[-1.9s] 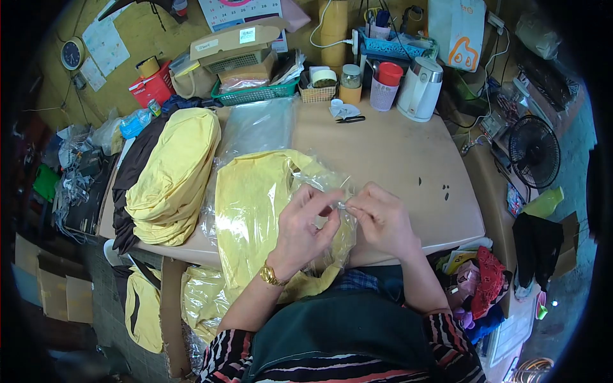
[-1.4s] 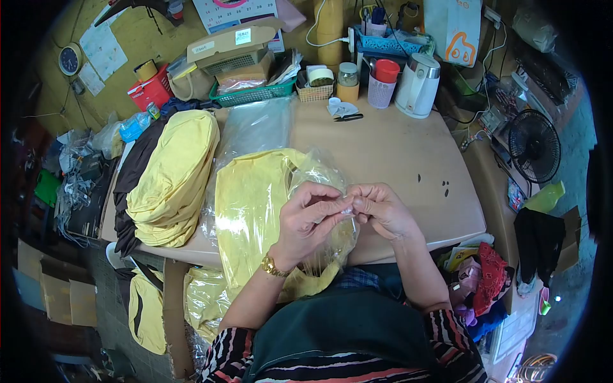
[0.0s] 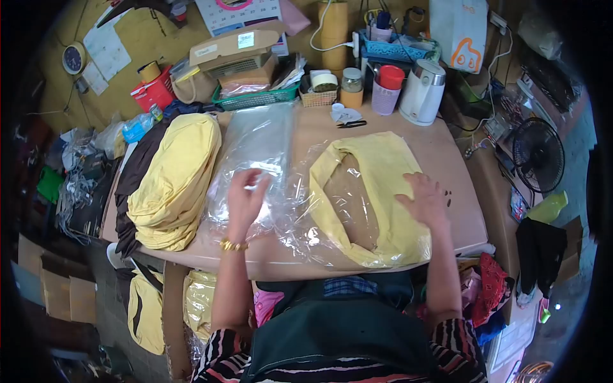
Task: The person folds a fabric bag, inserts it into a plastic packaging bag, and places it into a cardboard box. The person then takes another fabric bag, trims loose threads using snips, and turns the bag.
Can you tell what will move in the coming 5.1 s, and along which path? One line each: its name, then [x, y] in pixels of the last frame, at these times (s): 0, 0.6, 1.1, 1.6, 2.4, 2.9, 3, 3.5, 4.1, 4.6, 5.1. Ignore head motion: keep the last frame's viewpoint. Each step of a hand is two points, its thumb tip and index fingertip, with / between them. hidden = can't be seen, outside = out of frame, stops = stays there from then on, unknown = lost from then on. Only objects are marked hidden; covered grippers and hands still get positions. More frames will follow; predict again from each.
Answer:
yellow fabric bag in clear plastic packaging: [374, 196] [362, 193] [360, 195] [362, 195] [357, 196] [361, 195] [361, 194] [359, 196] [352, 198] [359, 203] [155, 296]
left hand: [272, 182]/[261, 173] [204, 167]/[201, 171] [285, 202]/[282, 209] [256, 233]/[251, 236] [190, 201]/[185, 200] [237, 162]/[237, 162] [230, 163]/[225, 161] [296, 207]/[285, 185] [289, 221]/[281, 196] [258, 195]/[248, 197] [161, 359]/[157, 360]
right hand: [401, 199]/[409, 173] [388, 189]/[397, 171] [389, 187]/[397, 171] [389, 186]/[398, 170] [390, 186]/[398, 169] [388, 186]/[398, 169] [388, 185]/[398, 169] [380, 187]/[388, 166] [367, 160]/[372, 145] [408, 218]/[407, 196] [186, 277]/[171, 274]

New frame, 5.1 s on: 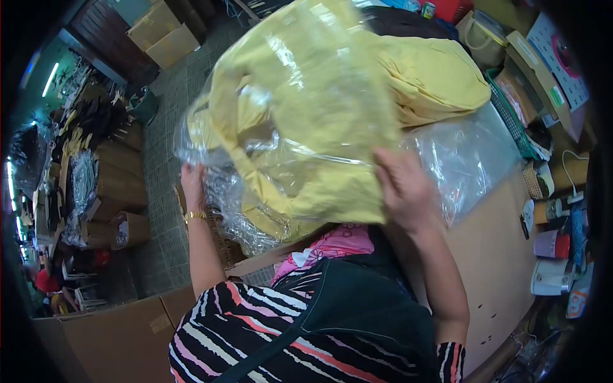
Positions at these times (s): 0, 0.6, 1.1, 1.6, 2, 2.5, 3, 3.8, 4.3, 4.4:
yellow fabric bag in clear plastic packaging: [297, 124] [282, 176] [288, 181] [336, 201] stops
yellow fabric bag with dark brown lining: [431, 67] [431, 67] [431, 67] [431, 67] [431, 67] [423, 61] outside [477, 214] [455, 276] [453, 274]
black thread snips: [524, 226] [524, 226] [524, 226] [524, 226] [524, 226] [515, 235] [508, 258] [473, 290] [501, 299] [508, 285]
left hand: [201, 162]/[194, 157] [302, 226]/[306, 197] [289, 227]/[271, 192] [294, 128]/[295, 115] [421, 87]/[417, 76] [422, 78]/[418, 67] outside [473, 214]/[486, 203] [472, 213]/[478, 204] [481, 194]/[489, 185]
right hand: [382, 170]/[379, 152] [336, 199]/[336, 193] [342, 231]/[337, 215] [515, 245]/[518, 241] [515, 231]/[525, 228] [515, 238]/[519, 240] [509, 258]/[508, 259] [478, 292]/[485, 282] [501, 300]/[504, 294] [506, 283]/[511, 278]

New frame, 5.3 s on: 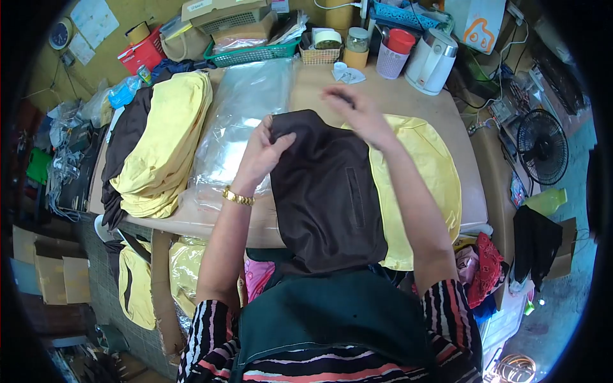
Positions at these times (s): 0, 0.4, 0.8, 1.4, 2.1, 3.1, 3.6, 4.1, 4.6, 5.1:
yellow fabric bag with dark brown lining: [369, 191] [369, 194] [365, 195] [367, 199] [368, 190] [369, 184] [380, 180] [384, 179] [391, 175] [393, 178]
black thread snips: [343, 98] [323, 132] [326, 148] [278, 148] [341, 119] [393, 84] [372, 142] [378, 139] [387, 137] [388, 136]
left hand: [294, 135]/[290, 122] [243, 138]/[248, 129] [277, 135]/[283, 138] [263, 130]/[274, 146] [188, 124]/[208, 120] [290, 187]/[279, 188] [275, 180]/[274, 187] [298, 180]/[289, 173] [293, 193]/[289, 188] [314, 188]/[306, 193]
right hand: [331, 103]/[330, 95] [304, 142]/[314, 143] [304, 148]/[316, 145] [307, 155]/[308, 142] [319, 119]/[330, 129] [365, 81]/[366, 92] [374, 147]/[371, 129] [378, 142]/[376, 125] [386, 137]/[385, 123] [387, 137]/[386, 123]

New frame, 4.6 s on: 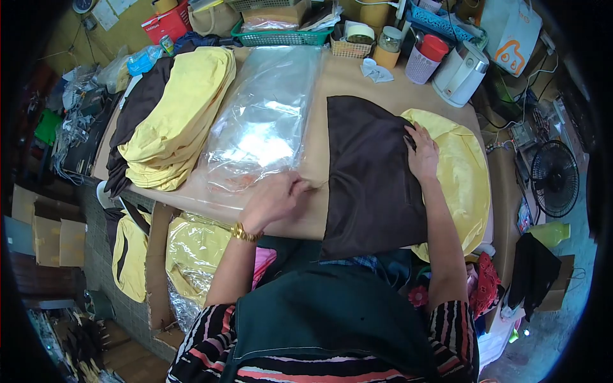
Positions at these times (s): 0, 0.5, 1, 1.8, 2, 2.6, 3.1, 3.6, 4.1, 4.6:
yellow fabric bag with dark brown lining: [407, 180] [409, 183] [399, 181] [395, 183] [400, 182] [406, 183] stops
black thread snips: [410, 141] [411, 140] [365, 152] [342, 147] [373, 156] [376, 155] [365, 144] [354, 132] [361, 131] [362, 130]
left hand: [308, 183]/[304, 178] [330, 181]/[321, 185] [307, 165]/[316, 171] [300, 168]/[303, 175] [266, 172]/[262, 179] [334, 175]/[327, 171] [319, 186]/[315, 193] [331, 166]/[325, 173] [317, 168]/[322, 164] [324, 159]/[320, 166]
right hand: [407, 141]/[409, 127] [408, 141]/[409, 127] [368, 161]/[368, 140] [342, 158]/[352, 142] [365, 157]/[375, 147] [373, 156]/[381, 149] [335, 144]/[347, 133] [348, 130]/[355, 128] [353, 121]/[361, 127] [352, 122]/[360, 126]

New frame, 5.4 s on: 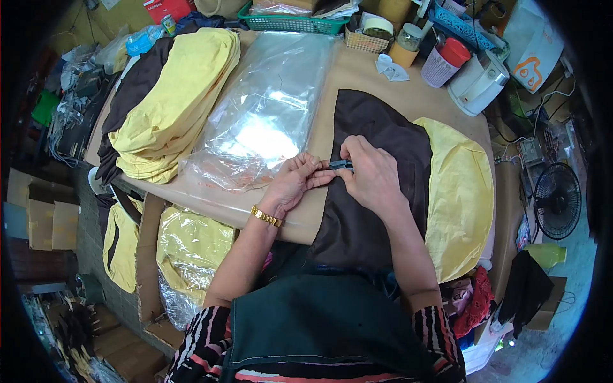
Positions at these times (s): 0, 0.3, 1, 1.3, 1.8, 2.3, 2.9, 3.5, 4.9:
black thread snips: [340, 165] [337, 167] [379, 134] [380, 133] [359, 162] [340, 170] [340, 174] [372, 148] [360, 165]
left hand: [314, 156]/[318, 163] [314, 157]/[318, 163] [318, 164]/[318, 178] [348, 172]/[335, 176] [331, 169]/[330, 180] [329, 166]/[327, 178] [327, 164]/[323, 176] [263, 155]/[285, 176] [328, 162]/[329, 172]
right hand: [345, 171]/[348, 157] [341, 172]/[348, 158] [371, 132]/[383, 127] [372, 132]/[384, 129] [361, 166]/[365, 150] [345, 176]/[349, 162] [345, 180]/[353, 166] [372, 148]/[381, 141] [361, 168]/[367, 157]

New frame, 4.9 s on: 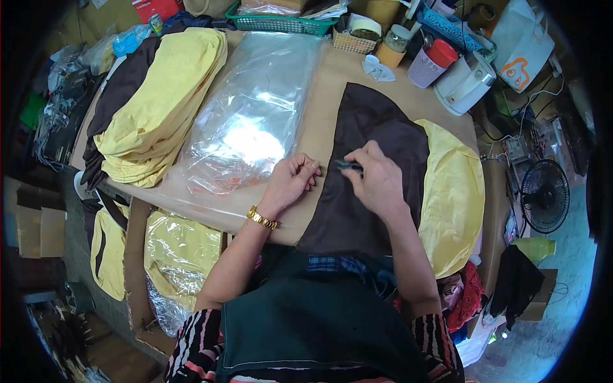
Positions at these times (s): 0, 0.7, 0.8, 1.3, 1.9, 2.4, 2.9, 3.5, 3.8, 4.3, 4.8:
yellow fabric bag with dark brown lining: [407, 184] [397, 184] [396, 183] [394, 182] [395, 184] [398, 187] [408, 185] [410, 184] stops
black thread snips: [349, 166] [328, 174] [328, 174] [325, 169] [329, 152] [345, 126] [371, 128] stops
left hand: [316, 163]/[317, 173] [316, 162]/[316, 171] [315, 160]/[315, 170] [311, 156]/[312, 166] [288, 152]/[292, 166] [320, 150]/[314, 142] [323, 142]/[323, 146] [322, 138]/[323, 146] [341, 147]/[340, 151] [335, 141]/[335, 151] [336, 146]/[337, 157]
right hand: [350, 169]/[356, 157] [333, 179]/[340, 165] [334, 177]/[340, 162] [329, 176]/[334, 161] [328, 158]/[338, 145] [342, 128]/[348, 126] [364, 124]/[369, 125] stops

